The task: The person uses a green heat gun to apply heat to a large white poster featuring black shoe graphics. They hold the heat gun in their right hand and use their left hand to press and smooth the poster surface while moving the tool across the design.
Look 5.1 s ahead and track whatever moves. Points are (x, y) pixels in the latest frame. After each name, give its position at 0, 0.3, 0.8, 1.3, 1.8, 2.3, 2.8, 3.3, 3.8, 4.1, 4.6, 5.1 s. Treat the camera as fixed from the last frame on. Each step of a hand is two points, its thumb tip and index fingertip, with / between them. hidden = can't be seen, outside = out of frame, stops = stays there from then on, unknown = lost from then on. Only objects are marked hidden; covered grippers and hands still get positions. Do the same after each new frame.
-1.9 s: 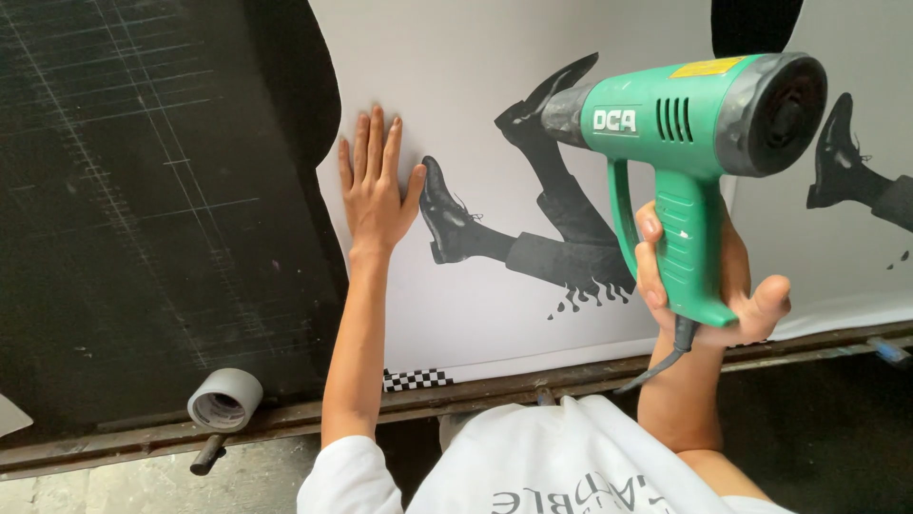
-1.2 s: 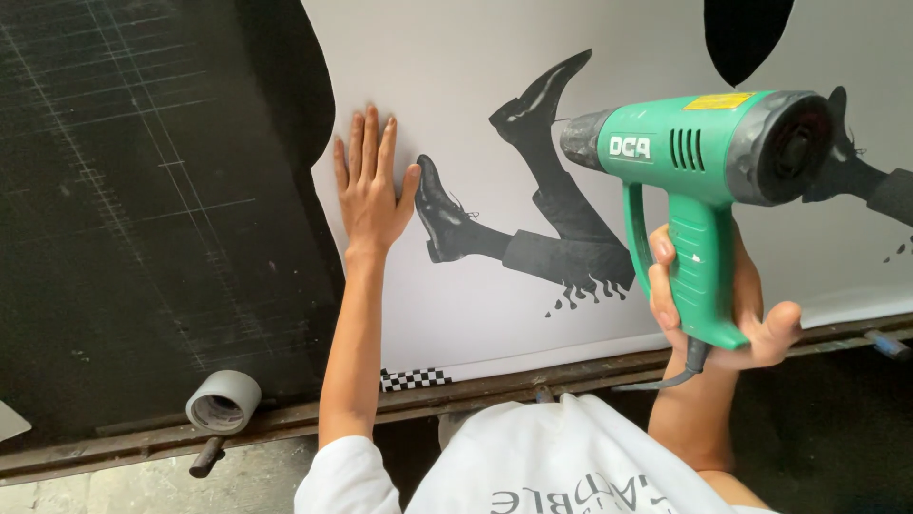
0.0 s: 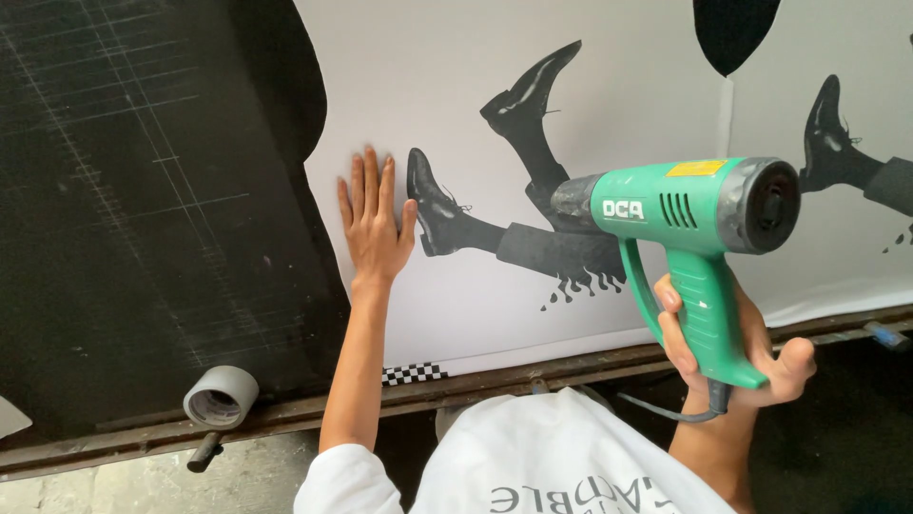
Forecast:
green heat gun: (688, 234) (720, 224) (697, 250) (680, 259) (714, 254) (712, 276) (713, 291) (735, 298) (756, 309) (769, 320) (782, 336) (773, 344)
left hand: (410, 197)/(389, 158) (410, 197)/(388, 158) (411, 197)/(389, 159) (412, 196)/(389, 159) (412, 196)/(389, 160) (414, 200)/(390, 164) (416, 216)/(392, 178) (417, 235)/(396, 200) (419, 253)/(397, 220) stops
right hand: (804, 341)/(684, 268) (819, 356)/(718, 257) (804, 369)/(691, 285) (791, 375)/(676, 298) (815, 381)/(710, 290) (817, 401)/(706, 308) (819, 417)/(711, 325) (835, 427)/(731, 328) (864, 443)/(751, 333) (880, 455)/(765, 341) (888, 478)/(779, 350) (877, 475)/(772, 356)

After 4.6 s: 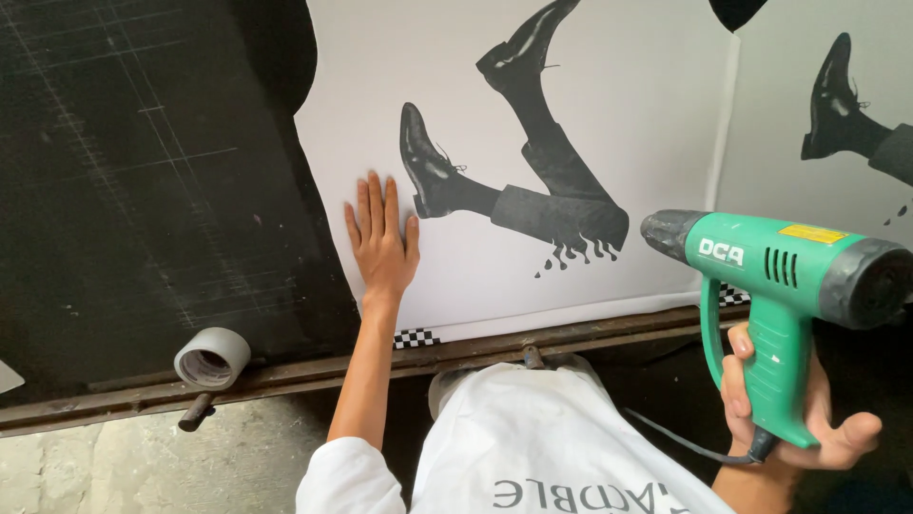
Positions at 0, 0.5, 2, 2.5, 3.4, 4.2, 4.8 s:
green heat gun: (778, 291) (768, 300) (695, 295) (732, 299) (663, 322) (714, 302) (712, 314)
right hand: (878, 427)/(774, 308) (867, 426)/(766, 315) (797, 411)/(694, 328) (837, 424)/(729, 314) (786, 421)/(656, 374) (811, 424)/(712, 323) (805, 431)/(711, 334)

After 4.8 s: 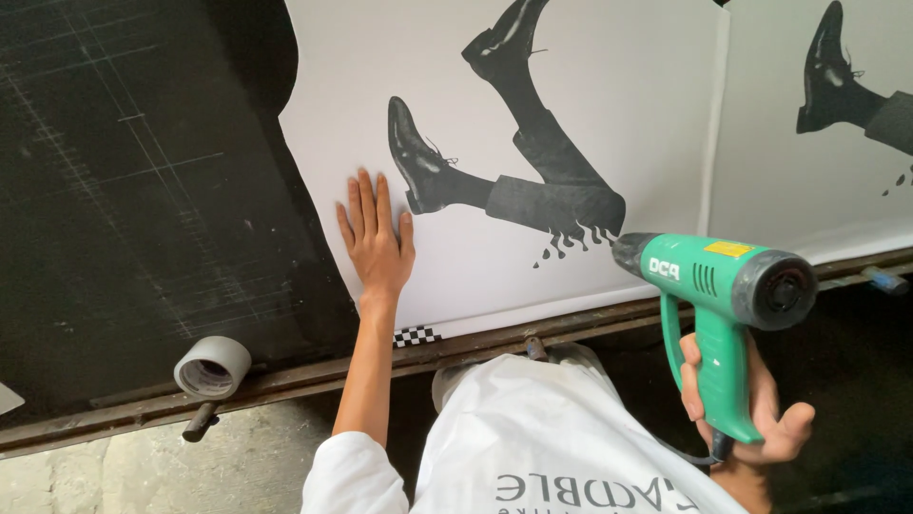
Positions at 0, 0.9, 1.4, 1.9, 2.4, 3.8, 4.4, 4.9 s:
green heat gun: (710, 297) (648, 292) (637, 280) (620, 269) (640, 248) (700, 270) (646, 282) (636, 262)
right hand: (809, 411)/(711, 317) (755, 393)/(645, 346) (746, 380)/(636, 323) (732, 368)/(625, 324) (743, 369)/(634, 294) (802, 395)/(701, 281) (764, 393)/(642, 336) (741, 359)/(634, 329)

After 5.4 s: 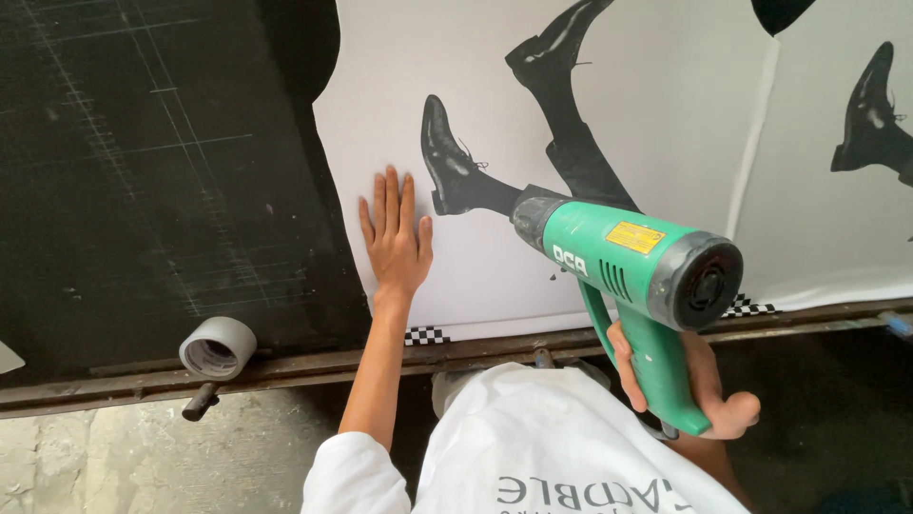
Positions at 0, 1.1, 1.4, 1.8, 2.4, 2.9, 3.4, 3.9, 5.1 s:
green heat gun: (629, 291) (581, 269) (560, 270) (552, 236) (533, 136) (518, 154) (519, 195) (510, 217) (532, 205)
left hand: (424, 215)/(408, 178) (412, 221)/(391, 186) (406, 214)/(386, 178) (398, 191)/(374, 154) (399, 190)/(376, 150) (397, 198)/(369, 157) (383, 201)/(354, 160) (377, 207)/(345, 166) (385, 199)/(369, 164)
right hand: (755, 409)/(646, 343) (709, 367)/(587, 337) (685, 364)/(571, 318) (688, 349)/(555, 274) (662, 248)/(529, 175) (651, 259)/(520, 203) (649, 283)/(520, 233) (648, 294)/(519, 242) (660, 295)/(536, 229)

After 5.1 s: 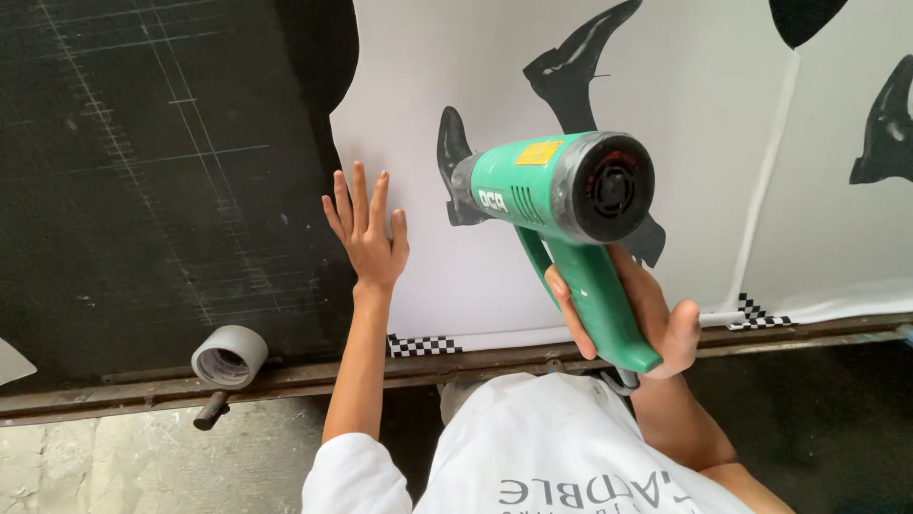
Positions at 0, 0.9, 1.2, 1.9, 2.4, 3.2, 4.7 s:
green heat gun: (559, 218) (579, 245) (585, 209) (563, 140) (589, 181) (601, 228) (574, 238)
left hand: (401, 207)/(386, 173) (402, 211)/(405, 185) (404, 213)/(408, 200) (406, 208)/(391, 191) (382, 167)/(358, 125) (381, 174)/(359, 129) (372, 180)/(347, 134)
right hand: (693, 312)/(561, 242) (720, 343)/(581, 274) (721, 307)/(588, 232) (699, 263)/(555, 180) (734, 287)/(588, 206) (743, 330)/(602, 253) (736, 311)/(581, 249)

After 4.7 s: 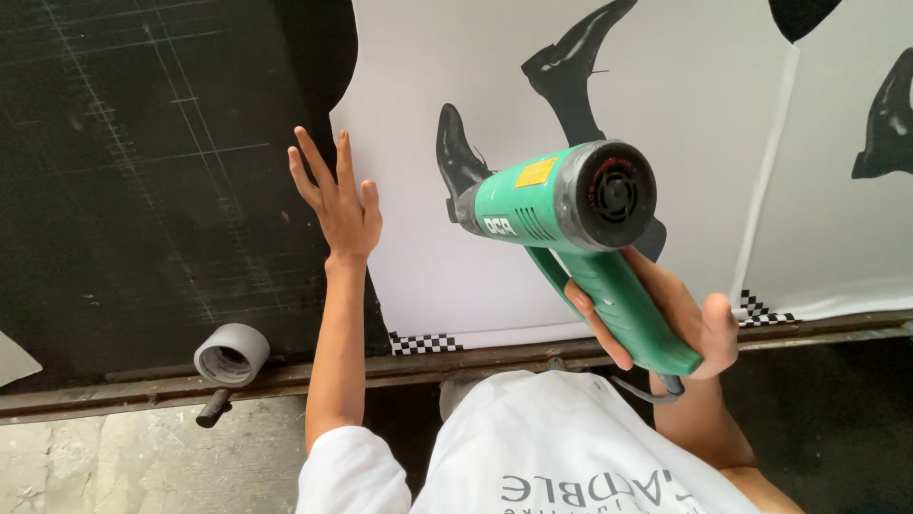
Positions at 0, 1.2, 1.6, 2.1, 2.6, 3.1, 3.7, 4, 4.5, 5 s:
green heat gun: (566, 231) (613, 228) (661, 246) (677, 278) (725, 270) (729, 292) (725, 332) (716, 353) (742, 317) (777, 325)
left hand: (369, 178)/(344, 132) (433, 165)/(424, 130) (453, 164)/(438, 121) (456, 161)/(453, 120) (461, 171)/(457, 130) (475, 193)/(474, 157) (529, 240)/(536, 204) (531, 240)/(537, 204) (539, 246)/(541, 208) (549, 254)/(553, 216)
right hand: (728, 301)/(574, 243) (755, 321)/(624, 247) (801, 341)/(664, 278) (812, 372)/(679, 314) (854, 391)/(718, 314) (847, 405)/(726, 327) (836, 440)/(728, 375) (833, 457)/(720, 406) (834, 434)/(745, 341) (868, 449)/(783, 337)

